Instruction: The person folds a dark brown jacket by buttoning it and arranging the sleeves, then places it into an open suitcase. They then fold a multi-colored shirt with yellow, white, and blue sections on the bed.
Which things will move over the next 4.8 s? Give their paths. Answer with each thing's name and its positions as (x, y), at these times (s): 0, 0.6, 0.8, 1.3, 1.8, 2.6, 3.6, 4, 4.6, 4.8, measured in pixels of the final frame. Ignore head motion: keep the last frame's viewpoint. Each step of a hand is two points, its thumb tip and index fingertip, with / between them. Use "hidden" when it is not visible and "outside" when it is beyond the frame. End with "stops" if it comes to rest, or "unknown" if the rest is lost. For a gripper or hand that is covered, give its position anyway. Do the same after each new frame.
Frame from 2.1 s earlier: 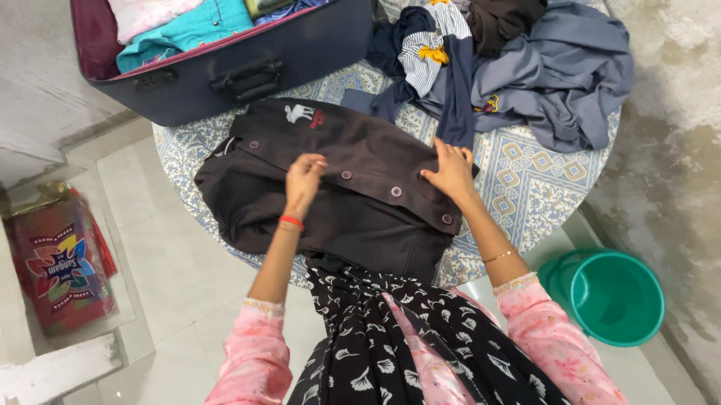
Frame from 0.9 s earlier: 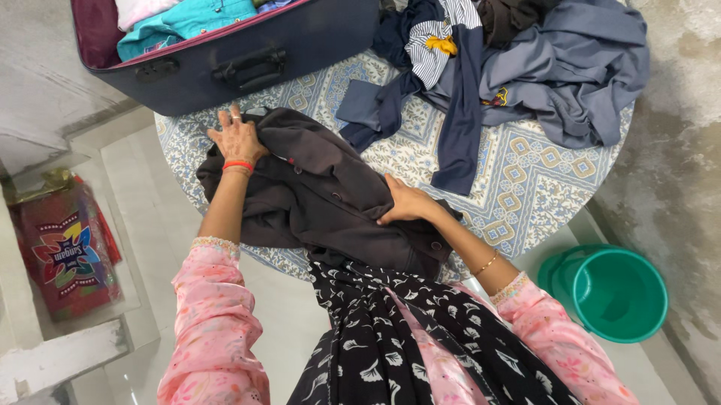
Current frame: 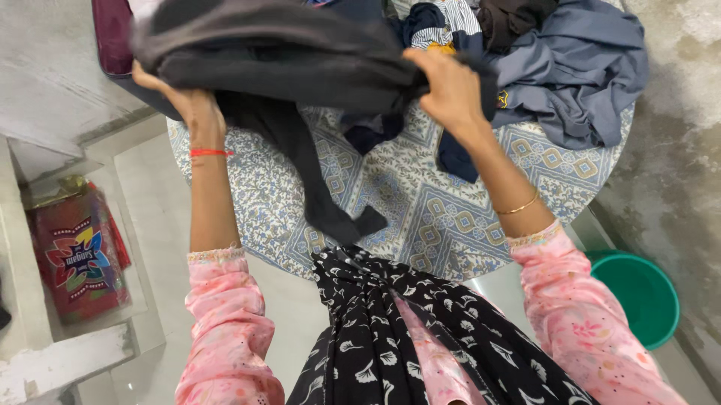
dark brown hooded jacket: (302, 62) (376, 144) (373, 144) (370, 146) (366, 147) (378, 155) (347, 165) (335, 153) (355, 154) (360, 152)
left hand: (195, 57)/(142, 54) (272, 206)/(260, 191) (294, 207)/(284, 207) (322, 204)/(317, 203) (228, 168)/(211, 167) (205, 108)/(180, 103) (265, 213)/(248, 206) (301, 196)/(293, 191) (316, 203)/(302, 182) (355, 204)/(352, 179)
right hand: (427, 92)/(408, 58) (452, 203)/(441, 167) (416, 176)/(416, 151) (395, 156)/(387, 157) (411, 203)/(405, 209) (401, 260)/(392, 261) (442, 230)/(437, 216) (340, 128)/(320, 102) (449, 187)/(446, 167) (453, 187)/(450, 172)

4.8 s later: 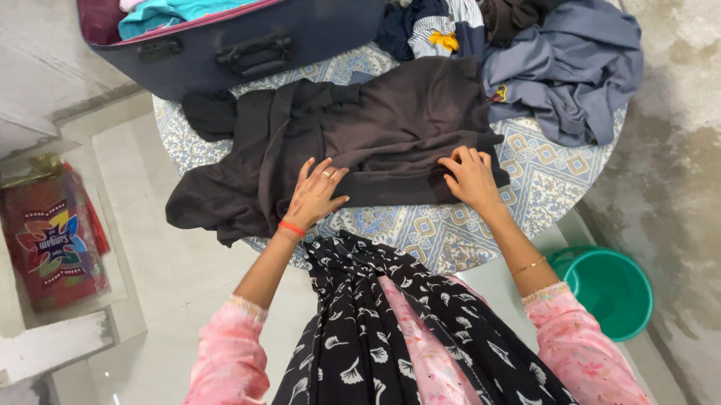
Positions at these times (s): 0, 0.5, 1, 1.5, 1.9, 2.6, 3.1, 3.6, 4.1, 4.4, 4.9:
dark brown hooded jacket: (349, 144) (347, 155) (353, 166) (349, 91) (355, 171) (362, 161) (353, 160) (340, 162) (328, 163) (319, 163) (327, 162)
left hand: (345, 197)/(342, 171) (356, 231)/(363, 220) (334, 245)/(340, 232) (238, 106)/(248, 79) (331, 259)/(345, 244) (355, 227)/(334, 219) (345, 195)/(339, 176) (290, 220)/(280, 208) (293, 272)/(276, 249) (254, 245)/(249, 245) (295, 222)/(283, 205)
right hand: (444, 179)/(441, 164) (468, 200)/(470, 185) (503, 224)/(494, 211) (565, 30)/(542, 15) (554, 195)/(526, 187) (536, 184)/(529, 175) (498, 151)/(506, 132) (375, 162)/(372, 158) (286, 130)/(280, 124) (244, 31)/(243, 27) (292, 13)/(281, 44)

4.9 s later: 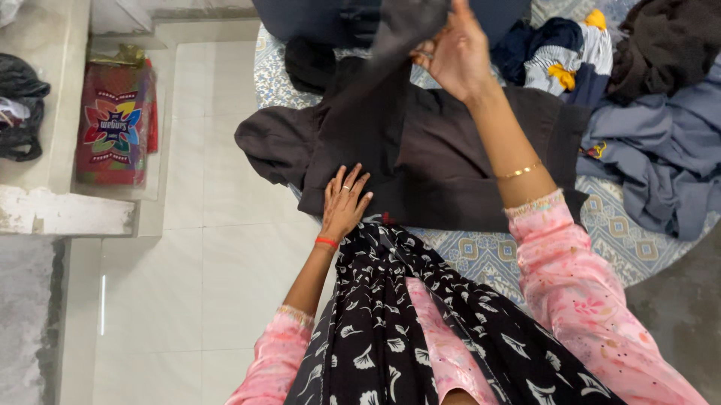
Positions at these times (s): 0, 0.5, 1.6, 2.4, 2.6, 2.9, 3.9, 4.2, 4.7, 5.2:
dark brown hooded jacket: (417, 152) (422, 149) (430, 152) (426, 153) (424, 149) (424, 152) (431, 152) (436, 154) (421, 172) (417, 172)
left hand: (366, 193)/(362, 174) (372, 197)/(361, 183) (343, 178)/(345, 176) (318, 177)/(329, 187) (316, 154)/(316, 167) (366, 97)/(366, 84) (389, 95)/(399, 70) (389, 92)/(393, 67) (377, 160)/(387, 142) (435, 153)/(440, 128)
right hand: (469, 2)/(442, 27) (607, 182)/(564, 163) (561, 175)/(571, 167) (444, 130)/(439, 120) (507, 110)/(503, 96) (541, 106)/(545, 84) (562, 109)/(573, 100) (592, 134)/(595, 117) (585, 196)/(574, 184) (523, 159)/(539, 139)

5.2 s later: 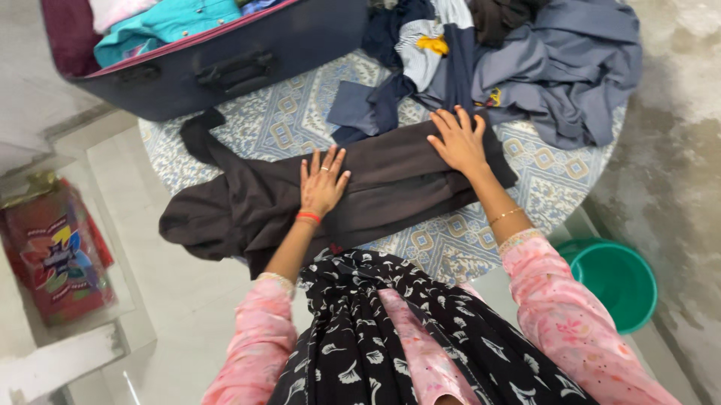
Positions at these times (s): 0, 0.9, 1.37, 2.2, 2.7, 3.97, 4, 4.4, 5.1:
dark brown hooded jacket: (344, 194) (344, 193) (341, 194) (346, 203) (358, 211) (357, 214) (357, 214) (359, 212) (362, 208)
left hand: (348, 172)/(341, 147) (329, 174)/(322, 157) (229, 216)/(222, 205) (242, 206)/(247, 212) (257, 216)/(253, 214) (294, 221)/(290, 217) (292, 218)/(289, 215) (291, 214)/(286, 208) (287, 213)/(284, 210)
right hand: (429, 138)/(434, 114) (414, 131)/(418, 105) (401, 127)/(407, 109) (244, 171)/(234, 166) (306, 249)/(310, 230) (412, 184)/(422, 179) (407, 188)/(416, 185) (415, 209)/(427, 197) (469, 174)/(479, 166)

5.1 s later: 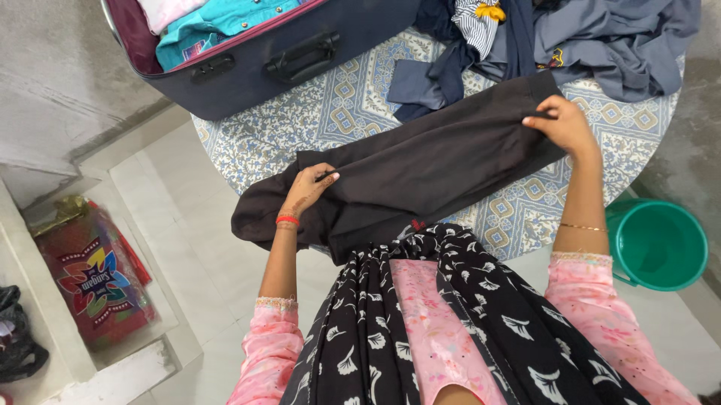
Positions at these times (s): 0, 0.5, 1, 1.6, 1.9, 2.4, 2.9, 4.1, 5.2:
dark brown hooded jacket: (411, 169) (411, 171) (412, 169) (410, 167) (413, 166) (428, 160) (420, 171) (397, 167) (470, 156)
left hand: (338, 176)/(333, 173) (341, 165)/(336, 161) (339, 161)/(334, 158) (335, 167)/(329, 166) (351, 156)/(350, 147) (453, 181)/(461, 152) (342, 184)/(328, 164) (194, 225)/(190, 214) (377, 199)/(375, 186)
right hand: (527, 122)/(538, 113) (462, 165)/(467, 176) (422, 197)/(427, 188) (428, 205)/(430, 204) (475, 177)/(477, 174) (493, 133)/(516, 108) (409, 156)/(411, 132) (316, 206)/(310, 178) (448, 160)/(456, 148)

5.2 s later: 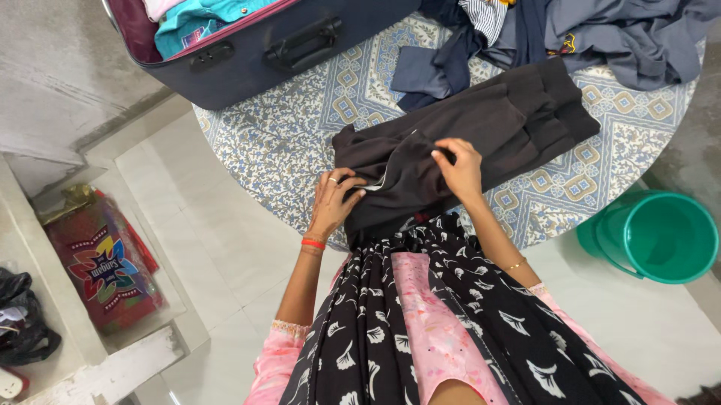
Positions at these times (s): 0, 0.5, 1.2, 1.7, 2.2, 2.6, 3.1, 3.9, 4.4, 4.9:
dark brown hooded jacket: (456, 149) (455, 146) (458, 144) (452, 150) (455, 145) (453, 143) (502, 119) (502, 116) (501, 119) (508, 111)
left hand: (364, 194)/(361, 181) (356, 170)/(359, 167) (374, 167)/(373, 154) (370, 158)/(365, 140) (357, 185)/(338, 180) (355, 162)/(341, 151) (514, 65)/(482, 53) (560, 78)/(528, 69) (500, 92)/(503, 74) (443, 99)/(432, 79)
right hand: (435, 154)/(443, 141) (467, 170)/(468, 165) (458, 141)/(465, 125) (468, 137)/(470, 122) (439, 159)/(453, 133) (441, 153)/(445, 135) (477, 154)/(458, 149) (565, 123)/(615, 126) (558, 142)/(562, 150) (538, 125)/(576, 112)

